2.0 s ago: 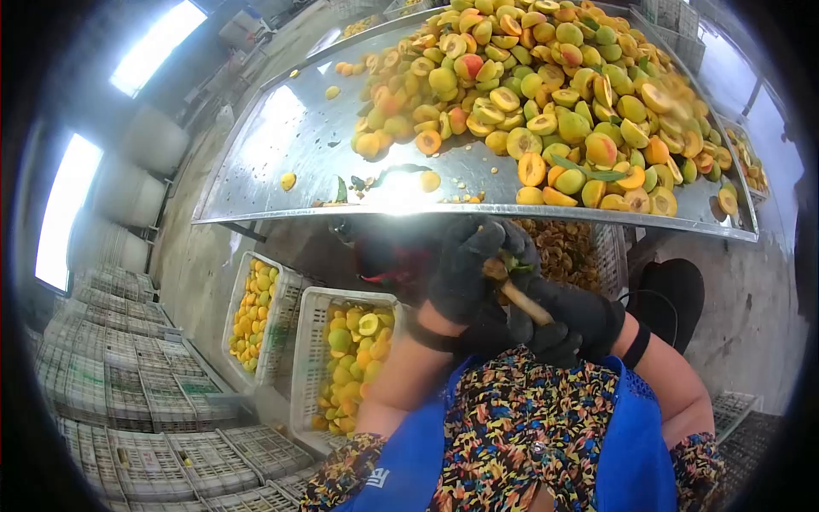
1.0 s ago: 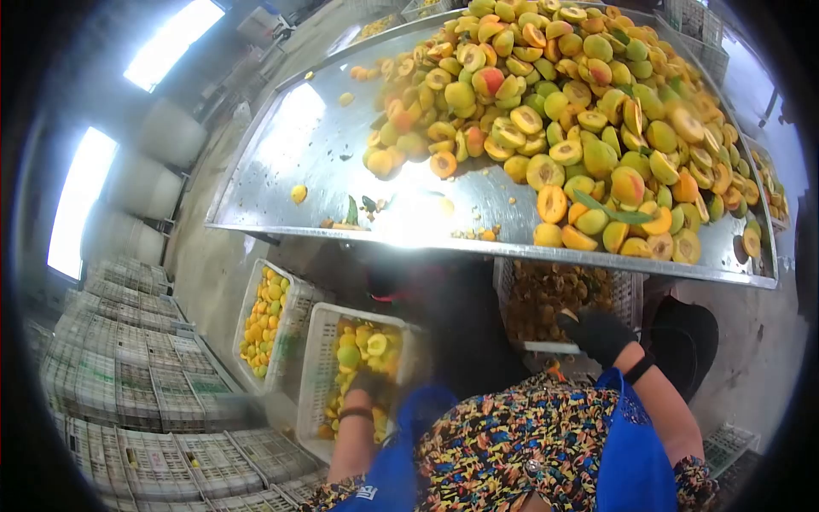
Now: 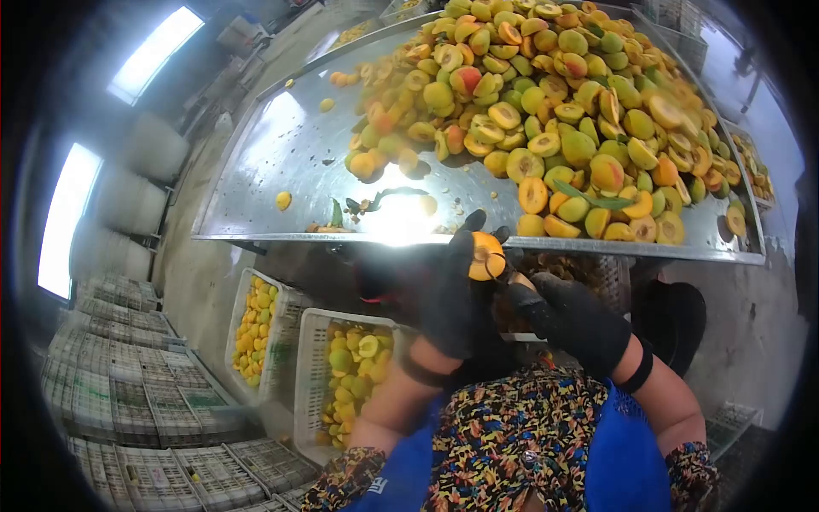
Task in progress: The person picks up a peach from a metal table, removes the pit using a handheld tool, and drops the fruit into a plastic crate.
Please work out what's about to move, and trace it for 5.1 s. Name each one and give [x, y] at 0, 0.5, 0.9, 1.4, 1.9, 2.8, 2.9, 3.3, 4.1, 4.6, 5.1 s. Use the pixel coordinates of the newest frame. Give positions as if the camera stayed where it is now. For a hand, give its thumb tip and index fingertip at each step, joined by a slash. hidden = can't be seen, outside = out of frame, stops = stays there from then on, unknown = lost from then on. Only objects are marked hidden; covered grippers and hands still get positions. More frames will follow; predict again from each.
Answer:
wooden-handled pitting tool: [517, 278] [518, 311] [520, 321] [516, 334] [511, 353] [581, 306] [573, 302] [571, 284] [525, 282] [523, 299] [511, 317]
small orange peach half: [485, 256] [492, 303] [491, 315] [491, 329] [495, 328] [394, 304] hidden hidden hidden hidden hidden
large yellow-green peach half: [525, 165] [525, 165] [525, 165] [525, 165] [525, 165] [525, 165] [525, 165] [525, 165] [495, 264] [495, 294] [497, 300]
left hand: [492, 257]/[482, 225] [520, 315]/[492, 275] [503, 298]/[493, 274] [492, 300]/[503, 290] [500, 299]/[511, 300] [382, 283]/[390, 276] [382, 334]/[372, 331] [521, 160]/[513, 139] [492, 254]/[500, 244] [501, 293]/[498, 272] [500, 290]/[498, 266]
right hand: [521, 295]/[525, 300] [518, 332]/[528, 318] [518, 344]/[528, 328] [513, 352]/[503, 341] [513, 355]/[512, 390] [582, 327]/[576, 319] [580, 323]/[571, 315] [572, 294]/[577, 294] [524, 303]/[528, 302] [526, 320]/[539, 308] [511, 325]/[508, 347]

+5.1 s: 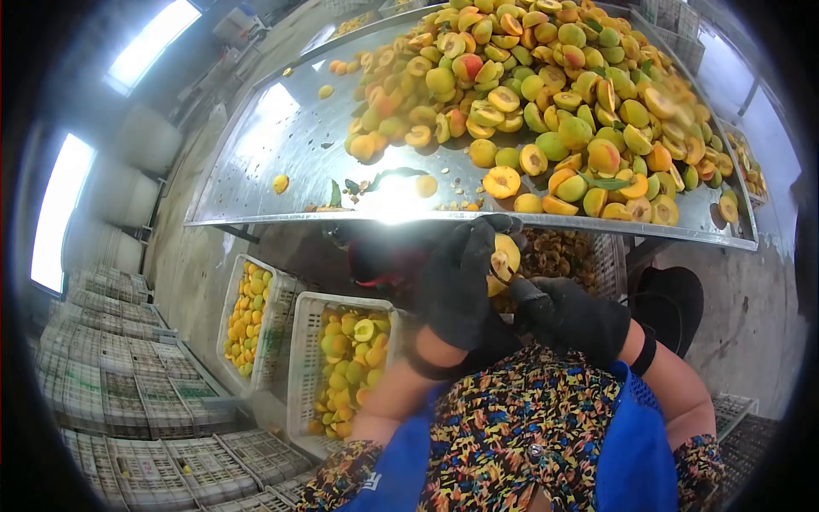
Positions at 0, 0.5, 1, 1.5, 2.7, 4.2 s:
wooden-handled pitting tool: [517, 280] [514, 292] [533, 308] [561, 289] [565, 240] [530, 316]
large yellow-green peach half: [503, 262] [508, 257] [522, 259] [508, 245] hidden hidden
orange peach half: [502, 182] [502, 182] [502, 182] [502, 182] [494, 184] [509, 261]
left hand: [507, 249]/[504, 228] [514, 247]/[512, 229] [514, 238]/[527, 228] [497, 223]/[499, 209] [509, 175]/[507, 168] [510, 243]/[519, 232]
right hand: [518, 285]/[513, 313] [514, 294]/[504, 326] [537, 278]/[542, 339] [565, 267]/[560, 323] [569, 254]/[568, 263] [529, 290]/[524, 342]

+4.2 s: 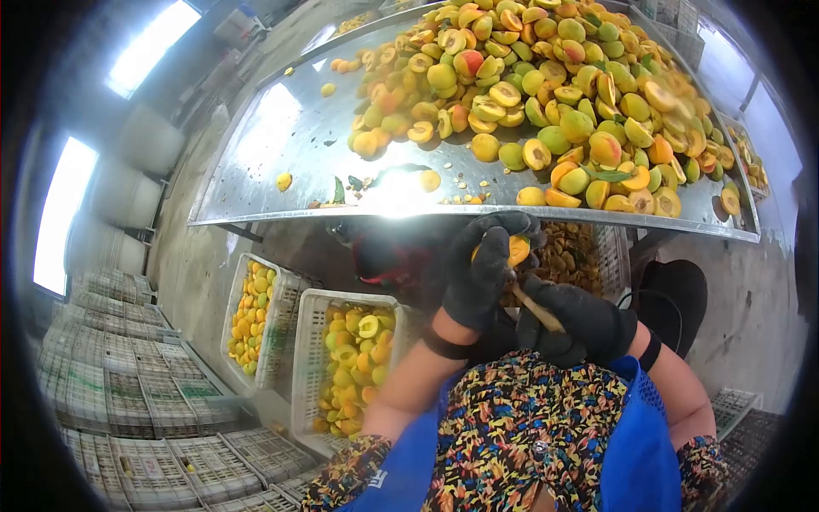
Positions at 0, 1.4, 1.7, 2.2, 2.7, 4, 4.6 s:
wooden-handled pitting tool: [534, 306] hidden hidden hidden hidden [548, 263] [528, 291]
green-skinned peach half: [512, 156] [512, 156] [512, 156] [512, 156] [512, 156] [508, 248] [502, 271]
left hand: [512, 233]/[522, 222] [341, 367]/[339, 359] [332, 433]/[320, 424] [349, 384]/[346, 380] [323, 303]/[313, 306] [543, 251]/[520, 192] [485, 254]/[509, 223]
right hand: [532, 279]/[527, 332] [504, 308]/[512, 332] [477, 324]/[485, 342] [520, 289]/[527, 315] [567, 274]/[569, 307] [551, 290]/[555, 293] [522, 321]/[531, 312]

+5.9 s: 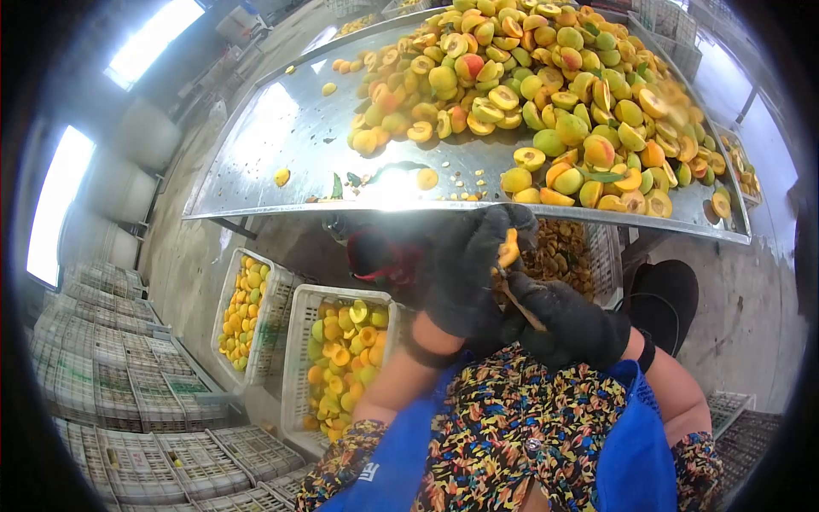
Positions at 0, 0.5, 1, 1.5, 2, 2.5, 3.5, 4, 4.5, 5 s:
wooden-handled pitting tool: [521, 305] [531, 300] [561, 276] [554, 263] [564, 297] [581, 213] [510, 254] [520, 254] [527, 239] [519, 252]
green-skinned peach half: [508, 248] [515, 256] [545, 244] hidden hidden hidden hidden hidden hidden hidden
yellow peach half: [516, 180] [516, 180] [516, 180] [516, 180] [516, 180] [522, 165] [499, 234] [497, 239] [507, 230] [485, 211]
left hand: [515, 224]/[521, 218] [533, 237]/[534, 233] [544, 210]/[560, 220] [337, 291]/[338, 289] [416, 224]/[413, 213] [534, 172]/[530, 149] [494, 215]/[494, 189] [472, 215]/[505, 195] [518, 232]/[525, 205] [457, 185]/[477, 184]
right hand: [520, 273]/[512, 329] [528, 274]/[523, 332] [563, 260]/[566, 297] [554, 280]/[564, 285] [561, 294]/[575, 297] [586, 227]/[580, 241] [517, 266]/[501, 280] [519, 271]/[534, 265] [530, 250]/[536, 238] [498, 309]/[494, 264]

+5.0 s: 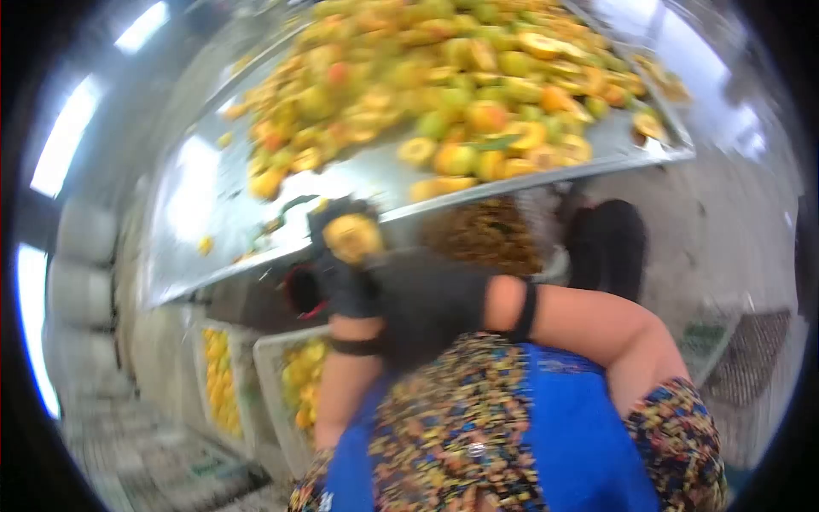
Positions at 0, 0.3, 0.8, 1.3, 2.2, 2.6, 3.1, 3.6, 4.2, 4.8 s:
wooden-handled pitting tool: [395, 271] [382, 289] [384, 309] [421, 282] [388, 286] [374, 288] [700, 197] [559, 179] [461, 230] [418, 266]
yellow peach half: [353, 238] [346, 254] [348, 264] [383, 252] [287, 312] hidden hidden hidden hidden hidden
orange-fleshed peach half: hidden hidden hidden hidden hidden hidden hidden hidden [326, 195] [378, 260]
left hand: [317, 223]/[339, 213] [326, 229]/[350, 220] [334, 243]/[359, 235] [355, 227]/[389, 226] [266, 301]/[281, 287] [295, 379]/[292, 377] [336, 220]/[326, 201] [415, 168]/[389, 159] [332, 188]/[328, 176] [353, 241]/[386, 212]
right hand: [394, 334]/[378, 289] [371, 262]/[391, 317] [369, 273]/[388, 334] [411, 256]/[440, 306] [495, 271]/[496, 270] [411, 275]/[410, 268] [706, 205]/[700, 205] [560, 189]/[572, 189] [460, 257]/[467, 237] [419, 292]/[432, 277]

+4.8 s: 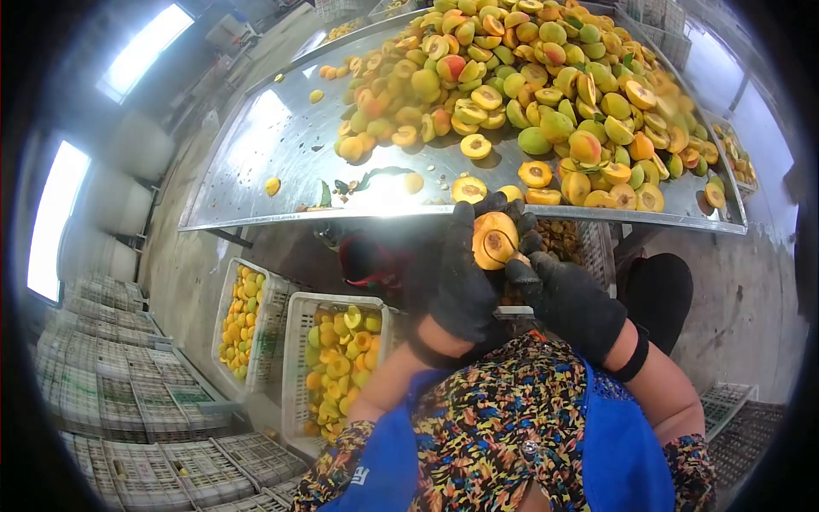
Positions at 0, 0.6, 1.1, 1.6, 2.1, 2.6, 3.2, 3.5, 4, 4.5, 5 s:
wooden-handled pitting tool: [518, 259] [508, 274] [552, 281] hidden hidden hidden hidden hidden hidden hidden [565, 226]
red-blushed peach half: [585, 147] [585, 147] [585, 147] [585, 147] [585, 147] [585, 147] [585, 147] [585, 147] [585, 147] [592, 143] [503, 175]
left hand: [482, 215]/[509, 201] [478, 204]/[512, 208] [496, 215]/[493, 202] [369, 287]/[365, 281] [322, 280]/[314, 270] [737, 270]/[754, 256] [709, 283]/[705, 281] [679, 264]/[687, 251] [651, 237]/[651, 236] [604, 155]/[610, 147] [496, 156]/[510, 146]
right hand: [515, 282]/[524, 273] [518, 276]/[511, 316] [555, 257]/[537, 297] [553, 285]/[548, 271] [548, 303]/[542, 289] [524, 303]/[522, 289] [504, 310]/[506, 295] [557, 321]/[557, 307] [556, 293]/[564, 288] [572, 252]/[570, 255] [565, 239]/[563, 236]

